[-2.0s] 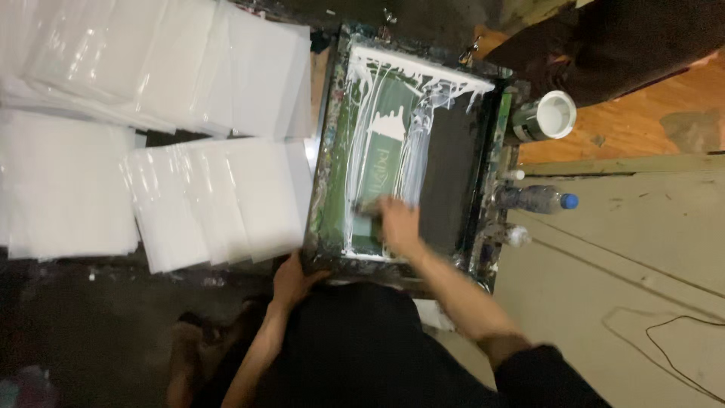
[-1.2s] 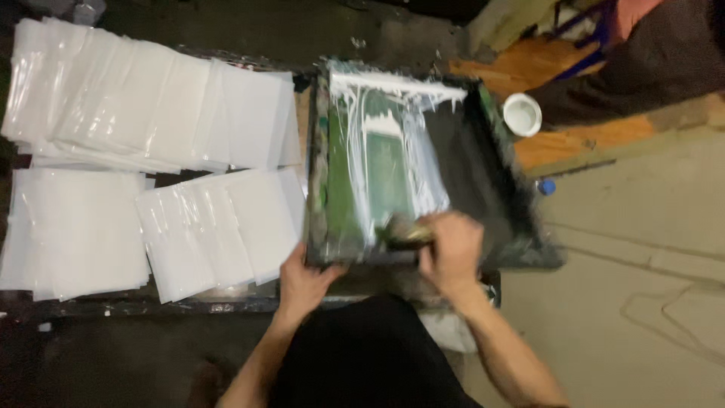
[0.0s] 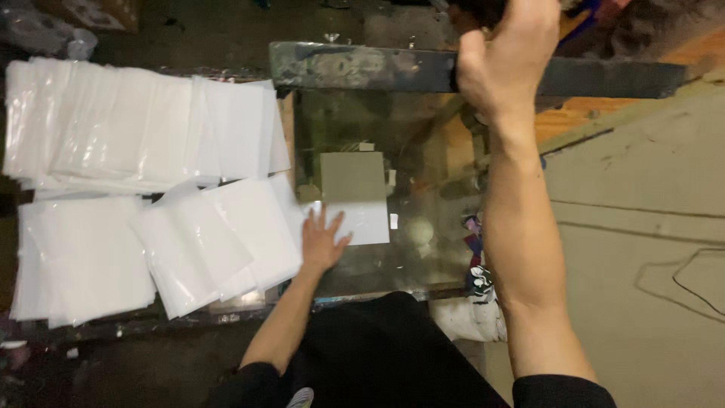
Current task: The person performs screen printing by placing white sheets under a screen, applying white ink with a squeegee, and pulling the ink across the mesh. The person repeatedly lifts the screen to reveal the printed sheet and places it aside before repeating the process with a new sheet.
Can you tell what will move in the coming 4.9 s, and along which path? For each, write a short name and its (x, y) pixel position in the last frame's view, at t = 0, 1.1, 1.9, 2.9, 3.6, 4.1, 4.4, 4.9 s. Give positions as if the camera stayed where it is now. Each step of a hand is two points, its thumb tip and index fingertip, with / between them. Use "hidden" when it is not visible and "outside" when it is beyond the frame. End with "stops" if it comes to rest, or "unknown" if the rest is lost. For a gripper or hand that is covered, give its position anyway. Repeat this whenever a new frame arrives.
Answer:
ink-stained squeegee: hidden (395, 195) (362, 187) (434, 148) outside outside outside outside
hinged screen printing frame: (464, 68) (397, 166) (388, 169) (417, 125) (460, 42) (460, 42) (467, 50) (462, 63)
white plastic sheet: (355, 198) hidden hidden (353, 216) (359, 199) (156, 131) (165, 115) (165, 115)
white plastic sheet: hidden hidden hidden hidden hidden hidden (272, 137) (353, 204)
left hand: (350, 236)/(342, 211) (345, 277)/(319, 256) (322, 271)/(309, 275) (291, 203)/(296, 176) (334, 216)/(325, 208) (169, 173)/(142, 163) (317, 191)/(309, 164) (388, 257)/(382, 233)
right hand: (482, 33)/(507, 19) (403, 211)/(401, 186) (366, 194)/(365, 181) (449, 153)/(454, 130) outside outside outside (481, 20)/outside

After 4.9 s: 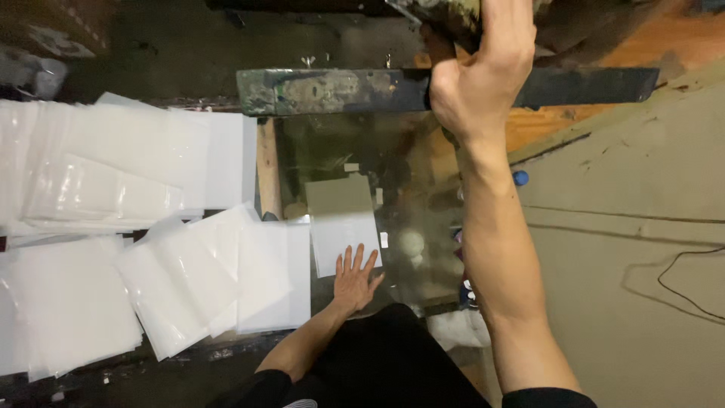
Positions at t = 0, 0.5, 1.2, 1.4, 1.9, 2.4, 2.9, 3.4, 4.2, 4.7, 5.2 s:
ink-stained squeegee: (451, 16) (442, 32) (363, 262) (354, 214) (353, 248) (365, 267) (420, 94) (433, 2) outside outside (421, 31)
hinged screen printing frame: (442, 88) (433, 93) (374, 190) (378, 193) (378, 193) (379, 198) (417, 131) (436, 75) (435, 72) (433, 40) (441, 87)
white plastic sheet: (343, 224) (347, 218) hidden hidden hidden hidden (348, 217) (342, 221) (347, 227) (127, 300) (101, 312)
left hand: (382, 276)/(375, 251) (381, 267)/(377, 244) (333, 311)/(307, 309) (311, 302)/(309, 312) (309, 303)/(303, 306) (297, 305)/(308, 313) (325, 224)/(308, 223) (328, 253)/(315, 244) (327, 212)/(323, 211) (107, 292)/(65, 298) (359, 252)/(352, 228)
right hand: (459, 61)/outside (447, 70)/(464, 16) (373, 278)/(364, 254) (368, 223)/(357, 207) (366, 253)/(357, 240) (379, 278)/(365, 258) (446, 141)/(445, 84) (447, 45)/(463, 7) (442, 32)/outside outside (435, 54)/(455, 31)

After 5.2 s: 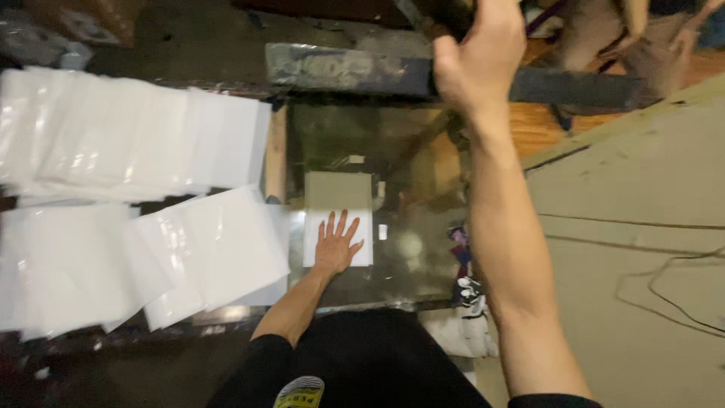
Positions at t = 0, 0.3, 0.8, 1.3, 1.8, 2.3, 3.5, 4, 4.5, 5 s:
ink-stained squeegee: (439, 16) (435, 9) (438, 11) (395, 222) (362, 123) (350, 216) (358, 246) (353, 166) (401, 221) (450, 80)
hinged screen printing frame: (453, 77) (448, 77) (445, 78) (401, 169) (379, 201) (381, 192) (379, 190) (379, 194) (396, 168) (436, 123)
left hand: (362, 242)/(357, 218) (371, 231)/(367, 210) (370, 232)/(367, 210) (342, 267)/(321, 244) (332, 308)/(318, 287) (329, 300)/(311, 279) (331, 302)/(311, 285) (331, 302)/(304, 294) (341, 265)/(305, 236) (321, 214)/(308, 220)
right hand: (450, 38)/(470, 17) (443, 30)/outside (444, 31)/(465, 2) (400, 247)/(404, 223) (374, 139)/(359, 116) (361, 233)/(348, 210) (377, 269)/(361, 239) (365, 170)/(359, 161) (412, 234)/(417, 213) (460, 100)/(479, 75)

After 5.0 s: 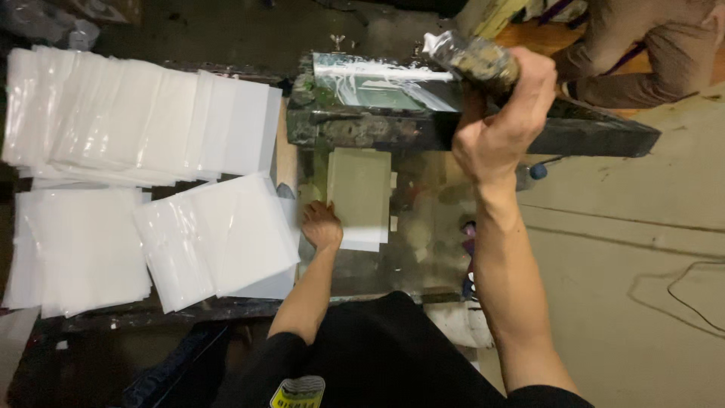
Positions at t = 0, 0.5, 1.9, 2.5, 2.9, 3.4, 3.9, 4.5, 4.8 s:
ink-stained squeegee: (476, 61) (480, 43) (482, 34) (476, 27) (471, 39) (477, 46) (381, 211) (364, 142) (360, 214)
hinged screen printing frame: (453, 108) (459, 103) (478, 100) (470, 97) (457, 106) (457, 102) (392, 174) stops
white plastic sheet: (355, 202) (349, 207) (358, 214) (218, 256) (223, 244) (223, 244) hidden hidden hidden
left hand: (330, 199)/(317, 206) (334, 212)/(317, 210) (336, 221)/(324, 220) (227, 242)/(203, 239) (363, 238)/(358, 219) (364, 242)/(357, 220) (336, 280)/(311, 265) (319, 271)/(312, 279) (312, 266)/(309, 272)
right hand: (485, 84)/(509, 56) (484, 60)/(511, 37) (480, 80)/(512, 24) (478, 67)/(505, 15) (469, 69)/(500, 33) (472, 68)/(509, 26) (390, 228)/(392, 200) (374, 158)/(369, 139) (373, 218)/(366, 206)

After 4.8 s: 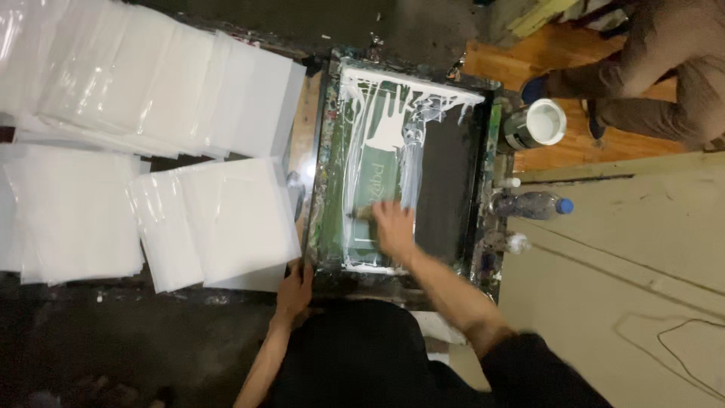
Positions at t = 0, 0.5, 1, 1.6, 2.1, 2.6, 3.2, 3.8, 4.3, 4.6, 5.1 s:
ink-stained squeegee: (367, 214) (377, 249) (541, 111) (584, 81) hidden hidden (560, 61) (543, 68) (520, 113) (388, 263) (393, 103)
hinged screen printing frame: (406, 179) (408, 183) (504, 141) (528, 102) (508, 60) (516, 58) (517, 118) (511, 128) (492, 150) (414, 188) (403, 186)
white plastic sheet: hidden hidden (367, 197) (357, 195) (269, 192) (156, 202) stops
white plastic sheet: hidden hidden hidden hidden hidden (256, 255) (370, 205) (373, 206) (377, 216) hidden hidden
left hand: (311, 263)/(305, 265) (291, 266)/(302, 270) (341, 204)/(321, 197) (325, 211)/(315, 210) (230, 212)/(228, 218) (290, 273)/(287, 248) (377, 232)/(376, 209) (379, 232)/(375, 206) (373, 243)/(365, 220) (339, 282)/(319, 243) (330, 288)/(316, 260)
right hand: (380, 221)/(374, 207) (388, 265)/(387, 245) (552, 162)/(581, 117) (580, 85)/(612, 98) (557, 67)/(557, 71) (557, 60)/(560, 62) (549, 109)/(602, 51) (539, 126)/(590, 67) (515, 164)/(558, 121) (398, 275)/(402, 256) (406, 116)/(400, 95)

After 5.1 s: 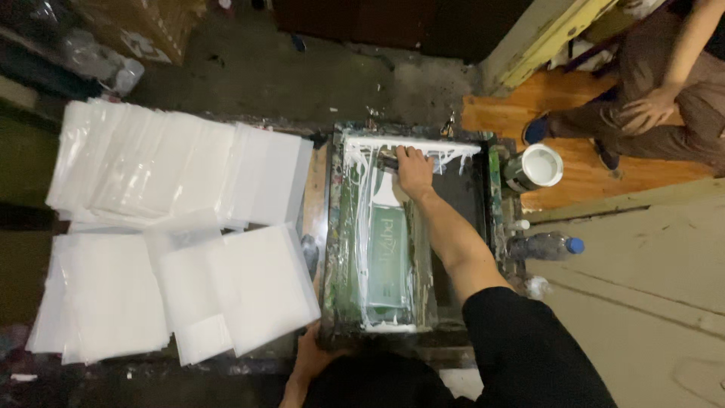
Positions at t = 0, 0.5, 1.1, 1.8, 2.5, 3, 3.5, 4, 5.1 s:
ink-stained squeegee: (394, 162) (380, 274) (383, 193) (461, 222) (500, 131) (514, 131) (505, 139) (495, 143) (385, 305)
hinged screen printing frame: (413, 238) (408, 238) (406, 239) (448, 198) (489, 159) (497, 154) (487, 169) (483, 167) (415, 234)
white plastic sheet: hidden hidden hidden (372, 294) (215, 212) (226, 175) (226, 175) (226, 175) hidden
white plastic sheet: hidden hidden hidden hidden hidden (308, 277) (373, 250) (376, 248) hidden
left hand: (350, 349)/(334, 320) (342, 347)/(318, 332) (350, 349)/(324, 330) (358, 250)/(348, 251) (213, 208)/(200, 211) (341, 295)/(335, 271) (405, 275)/(401, 247) (413, 274)/(403, 245) (348, 346)/(321, 330)
right hand: (408, 173)/(399, 154) (391, 299)/(389, 267) (394, 199)/(391, 184) (479, 252)/(486, 223) (512, 169)/(526, 131) (518, 161)/(536, 103) (506, 161)/(540, 122) (511, 176)/(538, 126) (394, 322)/(392, 300)

